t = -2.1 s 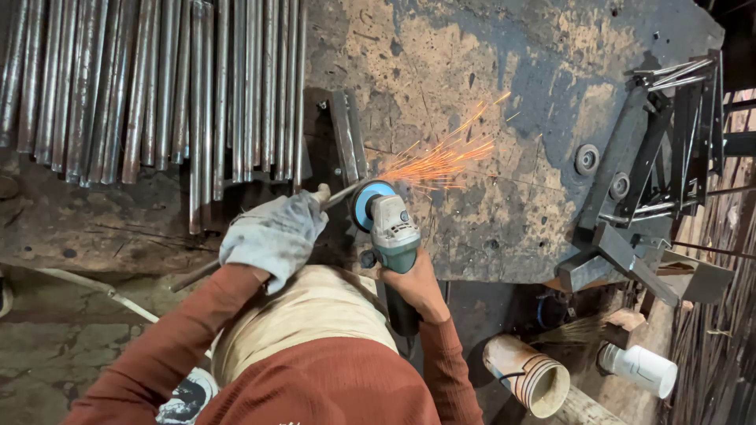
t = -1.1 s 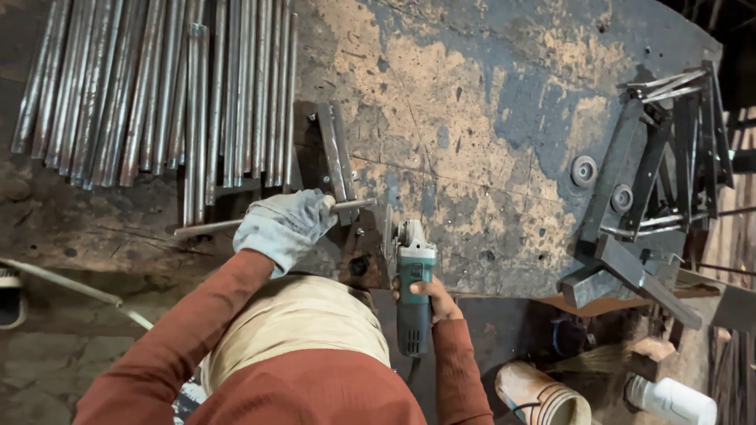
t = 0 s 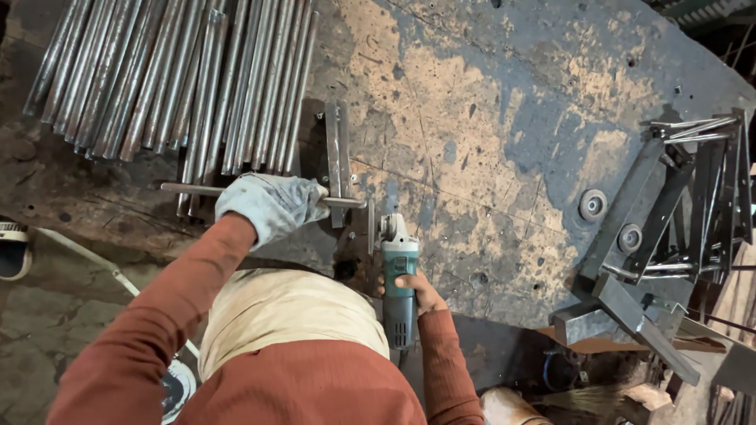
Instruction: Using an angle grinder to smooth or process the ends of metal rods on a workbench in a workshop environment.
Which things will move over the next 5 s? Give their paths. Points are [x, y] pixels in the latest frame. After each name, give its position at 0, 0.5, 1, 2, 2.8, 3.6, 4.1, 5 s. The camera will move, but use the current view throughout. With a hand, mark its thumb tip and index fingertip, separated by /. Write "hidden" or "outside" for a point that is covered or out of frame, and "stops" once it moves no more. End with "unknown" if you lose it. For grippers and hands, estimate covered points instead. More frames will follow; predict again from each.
teal and silver angle grinder: [399, 277] [401, 275] [407, 277] [411, 277] stops
round steel rod: [265, 195] [263, 201] [271, 198] [278, 201] [278, 201] [277, 202] stops
right hand: [400, 282]/[385, 268] [404, 282]/[387, 261] [407, 282]/[392, 261] [414, 282]/[398, 264] [416, 283]/[398, 266] [419, 280]/[406, 269] [419, 279]/[411, 273] [415, 280]/[397, 267]

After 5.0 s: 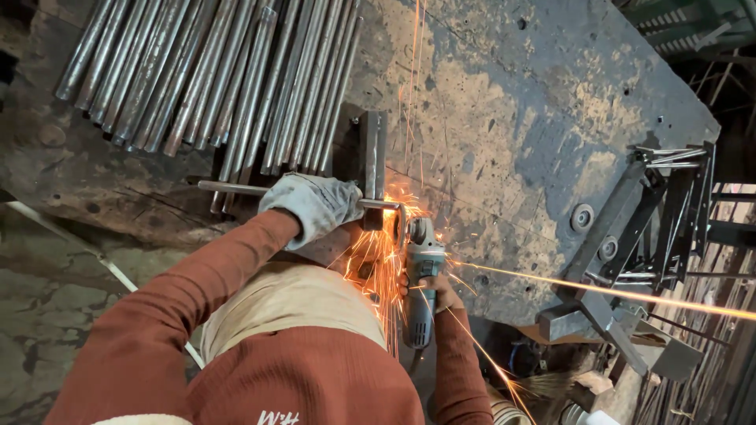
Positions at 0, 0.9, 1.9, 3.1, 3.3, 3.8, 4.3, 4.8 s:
right hand: [423, 283]/[404, 268] [423, 282]/[415, 279] [421, 282]/[409, 271] [423, 283]/[406, 267] [423, 285]/[406, 268] [421, 285]/[406, 270] [422, 282]/[402, 263] [420, 282]/[403, 260]

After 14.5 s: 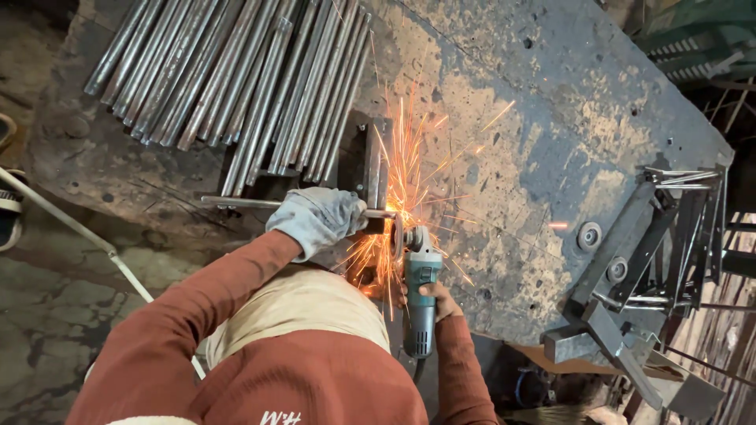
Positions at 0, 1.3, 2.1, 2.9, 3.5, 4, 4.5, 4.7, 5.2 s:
left hand: [366, 221]/[351, 220] [361, 220]/[351, 220] [363, 214]/[353, 220] [361, 220]/[350, 220] [359, 221]/[346, 223] [362, 223]/[348, 224] [358, 221]/[347, 225] [350, 222]/[339, 220] [358, 220]/[345, 218]
right hand: [424, 291]/[407, 274] [425, 289]/[411, 280] [424, 289]/[409, 276] [424, 294]/[408, 277] [423, 292]/[404, 272] [426, 291]/[411, 278] [426, 286]/[420, 288] [428, 286]/[420, 279] [423, 287]/[412, 275]

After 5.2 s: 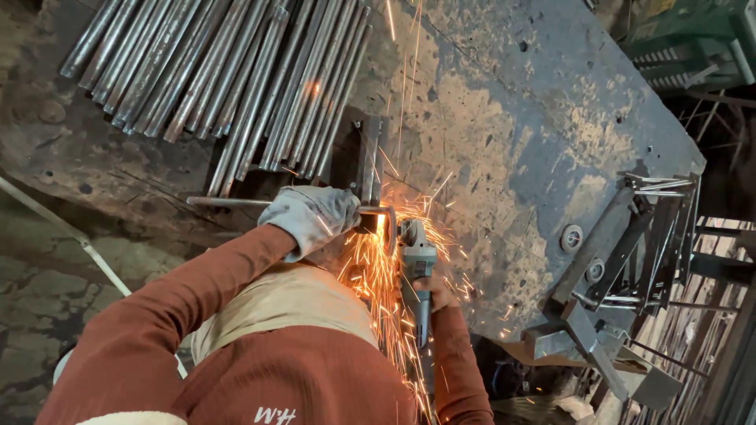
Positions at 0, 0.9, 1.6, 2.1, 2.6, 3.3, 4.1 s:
right hand: [416, 284]/[405, 272] [421, 285]/[403, 273] [422, 284]/[408, 273] [421, 281]/[409, 274] [421, 284]/[405, 270] [416, 297]/[401, 282] [407, 292]/[390, 271]

